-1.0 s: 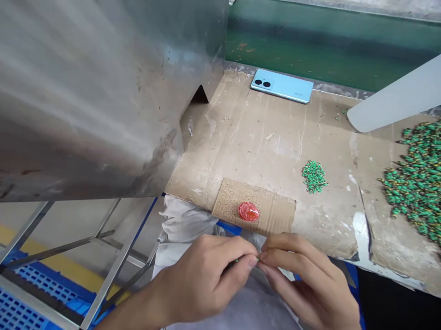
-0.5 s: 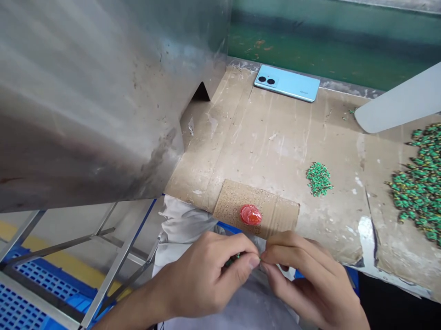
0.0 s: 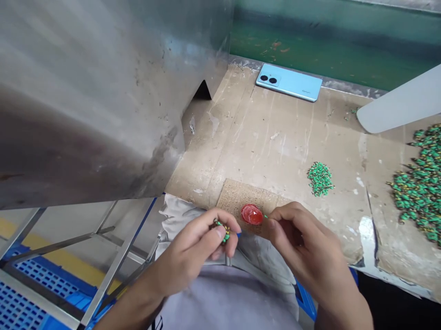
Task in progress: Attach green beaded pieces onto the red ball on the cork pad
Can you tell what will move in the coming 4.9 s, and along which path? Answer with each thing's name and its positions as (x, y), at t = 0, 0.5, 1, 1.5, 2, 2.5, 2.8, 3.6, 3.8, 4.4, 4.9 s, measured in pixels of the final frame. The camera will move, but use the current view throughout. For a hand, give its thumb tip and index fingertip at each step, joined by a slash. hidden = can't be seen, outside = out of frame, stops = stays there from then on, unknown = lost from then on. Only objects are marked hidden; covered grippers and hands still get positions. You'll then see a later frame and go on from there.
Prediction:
handful of green and gold beaded pieces: (221, 229) (205, 225) (201, 229) (206, 232) (205, 231) (211, 233) (218, 238) (220, 245) hidden hidden hidden
small green-headed pin: (266, 217) (258, 217) (268, 218) (265, 223) (264, 222) (286, 235) (270, 249) (253, 256) (252, 259) (254, 264) (254, 268)
green and gold beaded piece: hidden (220, 230) (223, 237) (229, 241) (230, 244) (240, 248) (248, 256) (250, 257) (250, 259) (252, 263) (252, 267)
left hand: (230, 226)/(238, 236) (227, 231)/(228, 233) (226, 232)/(225, 236) (232, 236)/(228, 233) (234, 245)/(226, 238) (247, 251)/(238, 245) (259, 265)/(249, 252) (262, 266)/(259, 256) (260, 266)/(260, 261) (263, 269)/(253, 266) (261, 269)/(250, 269)
right hand: (270, 220)/(269, 226) (263, 221)/(263, 225) (273, 222)/(273, 230) (268, 227)/(269, 233) (266, 224)/(266, 230) (285, 238)/(286, 245) (270, 252)/(268, 257) (254, 253)/(255, 267) (253, 255)/(256, 270) (255, 261)/(254, 272) (253, 266)/(253, 275)

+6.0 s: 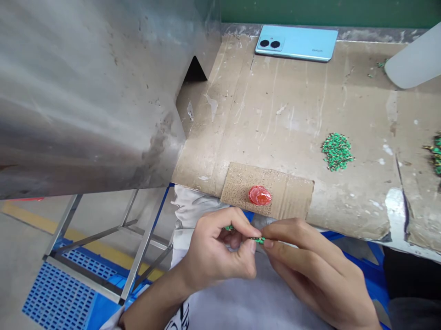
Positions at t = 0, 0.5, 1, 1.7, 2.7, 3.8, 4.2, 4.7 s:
handful of green and gold beaded pieces: (229, 228) (224, 218) (215, 203) (217, 208) hidden (250, 245) (247, 242) (226, 217)
small green-headed pin: (262, 240) (298, 219) hidden hidden hidden hidden hidden hidden
green and gold beaded piece: (259, 240) (295, 218) hidden hidden hidden hidden hidden hidden
small green-headed pin: hidden hidden hidden (341, 164) (287, 233) hidden hidden (268, 197)
left hand: (254, 242)/(254, 247) (242, 226)/(247, 212) (231, 201)/(234, 211) (242, 202)/(234, 223) (286, 236)/(300, 251) (279, 243)/(271, 257) (278, 238)/(269, 254) (243, 219)/(244, 224)
right hand: (273, 250)/(258, 257) (307, 221)/(307, 221) (354, 170)/(351, 170) (343, 167)/(337, 170) (293, 234)/(289, 240) (284, 247)/(282, 253) (283, 238)/(286, 247) (273, 201)/(272, 207)

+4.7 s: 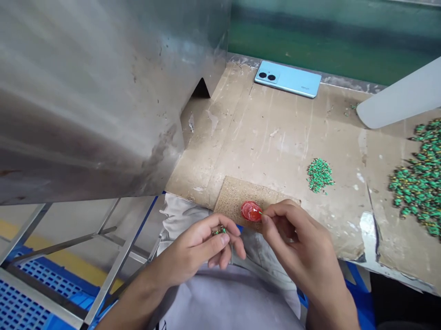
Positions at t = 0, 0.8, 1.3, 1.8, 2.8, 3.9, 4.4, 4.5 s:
handful of green and gold beaded pieces: (219, 231) (216, 232) (218, 238) (219, 235) (224, 235) (220, 241) (217, 238) (217, 237)
small green-headed pin: (260, 214) (276, 220) (260, 214) (257, 214) (264, 218) (277, 217) (265, 214) (265, 213)
left hand: (236, 234)/(237, 240) (234, 229)/(238, 238) (236, 234)/(241, 241) (236, 234)/(240, 239) (239, 232)/(243, 236) (252, 246)/(243, 247) (249, 239)/(249, 238) (248, 239)/(247, 240)
right hand: (265, 217)/(263, 223) (284, 224)/(281, 229) (267, 217)/(261, 219) (264, 216)/(258, 220) (268, 220)/(266, 225) (282, 222)/(281, 226) (269, 216)/(267, 216) (269, 215)/(267, 216)

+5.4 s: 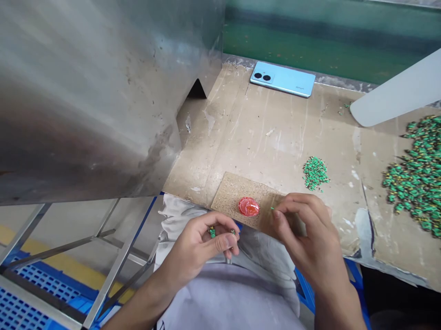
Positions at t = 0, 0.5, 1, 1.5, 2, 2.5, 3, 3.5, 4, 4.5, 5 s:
handful of green and gold beaded pieces: (212, 233) (217, 235) (217, 239) (217, 241) (219, 241) (218, 240) (216, 245) (214, 251) (214, 250) (216, 253) (217, 252)
small green-headed pin: (272, 209) (273, 227) (252, 246) (248, 249) (248, 252) (248, 256) (248, 255) (247, 251) (246, 255) (251, 256) (255, 256)
green and gold beaded piece: (233, 232) (239, 238) (244, 249) (245, 249) (247, 253) (246, 254) (245, 255) (245, 251) (244, 255) (248, 255) (252, 254)
left hand: (242, 235)/(239, 236) (246, 240)/(246, 239) (256, 253)/(244, 242) (259, 258)/(250, 250) (259, 258)/(247, 257) (259, 258)/(245, 257) (259, 267)/(249, 256) (243, 255)/(252, 253) (241, 258)/(242, 262) (244, 260)/(246, 259) (250, 254)/(250, 243)
right hand: (275, 211)/(274, 213) (274, 228)/(272, 233) (255, 248)/(255, 256) (250, 248)/(252, 259) (250, 250)/(252, 263) (249, 259)/(246, 262) (251, 259)/(248, 267) (257, 255)/(249, 257) (263, 262)/(248, 272) (260, 258)/(251, 264) (282, 261)/(266, 269)

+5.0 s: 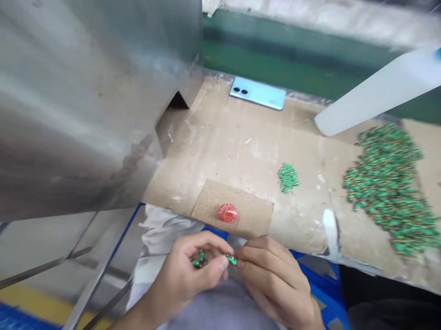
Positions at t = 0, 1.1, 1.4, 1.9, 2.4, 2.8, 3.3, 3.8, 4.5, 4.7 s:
handful of green and gold beaded pieces: (199, 260) (213, 259) (215, 271) (211, 269) (207, 266) (187, 229) hidden hidden hidden (180, 245)
small green-headed pin: hidden hidden hidden (245, 277) (241, 237) (239, 214) (235, 212) (244, 211) (244, 213) (248, 211)
green and gold beaded piece: hidden hidden hidden hidden hidden hidden (183, 224) (190, 224) (195, 225) (201, 235)
left hand: (231, 260)/(231, 249) (236, 246)/(250, 252) (246, 259)/(245, 288) (245, 271)/(242, 292) (236, 262)/(233, 281) (200, 234)/(202, 227) (197, 221)/(197, 220) (202, 227)/(203, 217) (205, 224)/(208, 230) (207, 233)/(210, 238)
right hand: (258, 264)/(244, 273) (289, 226)/(284, 231) (253, 261)/(245, 269) (254, 273)/(245, 273) (243, 261)/(238, 271) (244, 219)/(241, 222) (239, 218)/(236, 220) (250, 213)/(248, 217) (248, 213)/(247, 218) (252, 213)/(251, 218)

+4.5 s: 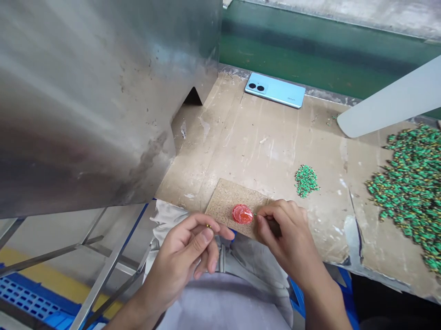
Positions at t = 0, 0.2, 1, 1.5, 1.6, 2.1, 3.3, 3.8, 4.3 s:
handful of green and gold beaded pieces: hidden (192, 246) (197, 253) (200, 256) (200, 256) hidden (202, 261) stops
small green-headed pin: (256, 215) (260, 214) (256, 214) (255, 214) (255, 214) (264, 214) (250, 244) (247, 258) (245, 266)
green and gold beaded piece: (207, 226) (214, 237) (230, 251) (235, 256) (234, 254) (236, 254) (242, 252) (243, 261) (246, 269)
left hand: (217, 226)/(220, 232) (221, 235)/(222, 241) (235, 246)/(226, 246) (240, 254)/(227, 253) (239, 251)/(234, 249) (236, 251)/(239, 248) (246, 256)/(243, 252) (250, 267)/(248, 257) (253, 270)/(247, 266)
right hand: (259, 216)/(258, 222) (264, 216)/(263, 222) (260, 216)/(260, 222) (258, 215)/(258, 220) (258, 214)/(258, 220) (267, 216)/(269, 223) (247, 249)/(245, 264) (252, 256)/(248, 267) (249, 258)/(248, 270)

